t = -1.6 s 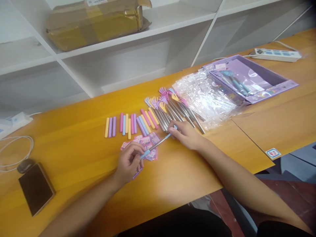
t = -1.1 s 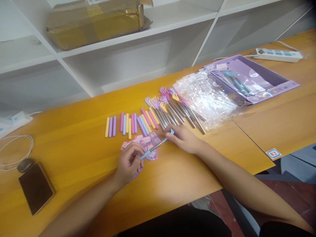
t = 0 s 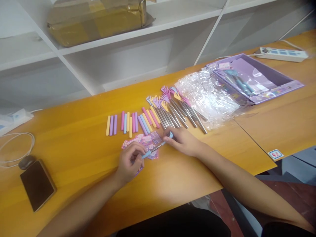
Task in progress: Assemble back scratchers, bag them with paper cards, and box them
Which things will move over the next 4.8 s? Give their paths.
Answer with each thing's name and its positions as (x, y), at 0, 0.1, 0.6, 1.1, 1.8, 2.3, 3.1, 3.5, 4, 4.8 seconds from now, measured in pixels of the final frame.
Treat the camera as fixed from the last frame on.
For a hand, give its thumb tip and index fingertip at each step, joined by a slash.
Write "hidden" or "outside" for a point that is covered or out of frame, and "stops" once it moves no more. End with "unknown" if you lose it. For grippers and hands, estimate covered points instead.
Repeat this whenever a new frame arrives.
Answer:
light blue telescopic back scratcher: (155, 149) (155, 149) (154, 150) (154, 150) (110, 118) (107, 125) (108, 123) (112, 93) (133, 72) (139, 75)
left hand: (140, 153)/(144, 156) (140, 154)/(144, 156) (140, 154)/(144, 156) (141, 153)/(144, 156) (108, 129)/(117, 116) (106, 133)/(113, 124) (121, 127)/(125, 120) (62, 117)/(69, 116) (26, 96)/(30, 103) (49, 99)/(36, 109)
right hand: (162, 138)/(164, 139) (161, 138)/(164, 139) (161, 139)/(163, 140) (160, 141)/(162, 138) (150, 100)/(146, 53) (140, 110)/(133, 114) (135, 117)/(135, 119) (186, 66)/(171, 72) (230, 51)/(218, 48) (227, 57)/(220, 54)

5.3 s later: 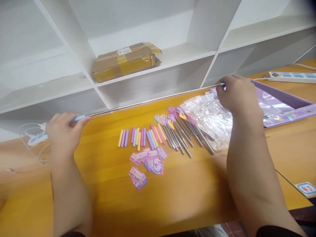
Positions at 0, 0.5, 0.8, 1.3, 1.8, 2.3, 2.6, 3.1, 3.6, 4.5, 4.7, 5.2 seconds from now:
light blue telescopic back scratcher: (147, 102) (138, 104) (135, 121) (135, 127) (134, 127) (132, 125) (131, 124) (147, 97) (149, 95) (147, 98) (149, 98) (134, 117)
left hand: (88, 115)/(83, 120) (98, 113)/(95, 117) (127, 122)/(124, 122) (136, 128)/(132, 127) (135, 128)/(130, 129) (133, 128)/(131, 125) (131, 126)/(130, 124) (59, 119)/(56, 120) (66, 116)/(64, 114) (73, 117)/(72, 116) (75, 117)/(75, 115) (121, 121)/(122, 118)
right hand: (219, 87)/(215, 85) (197, 91)/(194, 91) (168, 113)/(163, 114) (158, 129)/(153, 129) (158, 130)/(153, 131) (154, 128)/(151, 130) (155, 123)/(150, 128) (232, 71)/(225, 74) (236, 72)/(237, 69) (227, 81)/(227, 80) (229, 79)/(230, 79) (169, 102)/(167, 111)

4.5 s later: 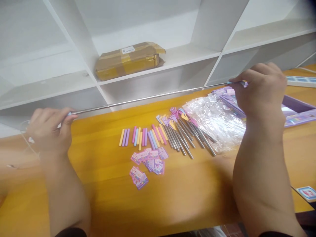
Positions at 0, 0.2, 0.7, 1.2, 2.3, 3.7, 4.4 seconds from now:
light blue telescopic back scratcher: (151, 97) (153, 97) (137, 116) (135, 125) (133, 126) (150, 94) (154, 92)
left hand: (77, 114)/(75, 114) (79, 114)/(78, 113) (124, 120)/(125, 117) (136, 127)/(138, 124) (135, 128)/(136, 126) (79, 114)/(76, 111) (80, 114)/(77, 111)
right hand: (232, 82)/(232, 81) (234, 81)/(235, 80) (173, 102)/(170, 111) (156, 120)/(157, 131) (155, 121)/(157, 129) (235, 79)/(235, 77) (234, 78)/(238, 74)

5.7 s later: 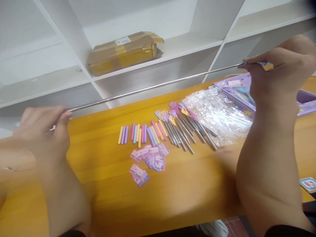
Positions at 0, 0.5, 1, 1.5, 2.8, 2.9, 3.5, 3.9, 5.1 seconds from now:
light blue telescopic back scratcher: (153, 87) (147, 92) (132, 120) (144, 129) (151, 127) (151, 127) (150, 128) (158, 134) (176, 157)
clear plastic bag: hidden hidden hidden hidden (221, 121) (223, 119) (297, 82) (191, 135) (140, 132)
left hand: (71, 111)/(71, 110) (75, 112)/(76, 112) (133, 122)/(134, 121) (140, 136)/(138, 141) (152, 136)/(149, 144) (152, 136)/(149, 144) (151, 136)/(154, 135) (161, 147)/(169, 145) (148, 130)/(153, 132)
right hand: (238, 60)/(245, 59) (218, 68)/(221, 70) (152, 112)/(152, 121) (154, 114)/(156, 119) (221, 117)/(226, 114) (223, 115)/(227, 113) (290, 94)/(286, 95) (187, 131)/(187, 125) (173, 152)/(174, 165)

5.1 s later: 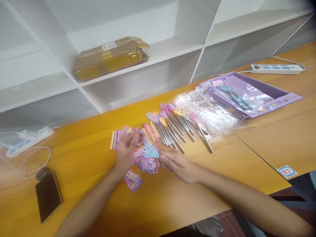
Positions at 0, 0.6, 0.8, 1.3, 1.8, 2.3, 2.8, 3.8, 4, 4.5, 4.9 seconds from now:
light blue telescopic back scratcher: (165, 159) (166, 148) (166, 149) (166, 149) (162, 148) (161, 147) (139, 136) (142, 133) (143, 131) (146, 124) (142, 130)
clear plastic bag: (129, 137) (132, 134) (132, 135) (138, 136) (142, 137) (146, 135) (120, 127) (135, 124) (137, 123) (143, 118) (139, 125)
left hand: (137, 135)/(142, 136) (134, 131)/(134, 132) (137, 132)/(136, 133) (144, 139)/(145, 138) (153, 146)/(152, 142) (156, 147)/(155, 145) (132, 130)/(129, 131) (154, 147)/(151, 133) (156, 150)/(154, 136) (159, 156)/(159, 141) (154, 147)/(155, 142)
right hand: (162, 155)/(164, 167) (161, 146)/(163, 156) (161, 147)/(165, 156) (160, 147)/(155, 145) (159, 148)/(155, 132) (157, 151)/(156, 129) (157, 152)/(150, 143) (158, 157)/(156, 150) (158, 154)/(158, 150) (158, 153)/(153, 145) (159, 155)/(152, 150)

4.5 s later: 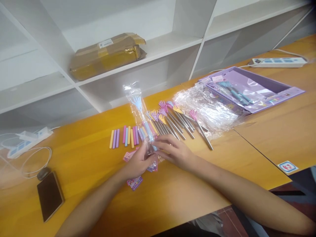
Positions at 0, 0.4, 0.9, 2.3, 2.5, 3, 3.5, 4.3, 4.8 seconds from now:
light blue telescopic back scratcher: (145, 123) (140, 129) (138, 129) (147, 129) (148, 129) (147, 128) (147, 128) (150, 130) (152, 131)
clear plastic bag: (142, 117) (137, 123) (136, 126) (145, 124) (147, 123) (145, 124) (145, 125) (148, 126) (151, 128)
left hand: (158, 154)/(158, 139) (153, 146)/(154, 140) (150, 142)/(148, 136) (158, 155)/(156, 147) (158, 154)/(157, 146) (158, 150)/(160, 141) (159, 152)/(161, 142) (158, 152)/(161, 143) (157, 150)/(152, 157)
right hand: (157, 152)/(152, 144) (158, 153)/(151, 148) (164, 153)/(152, 147) (156, 153)/(157, 151) (156, 151)/(158, 151) (156, 150)/(162, 147) (154, 153)/(163, 156) (157, 152)/(159, 159) (158, 150)/(168, 158)

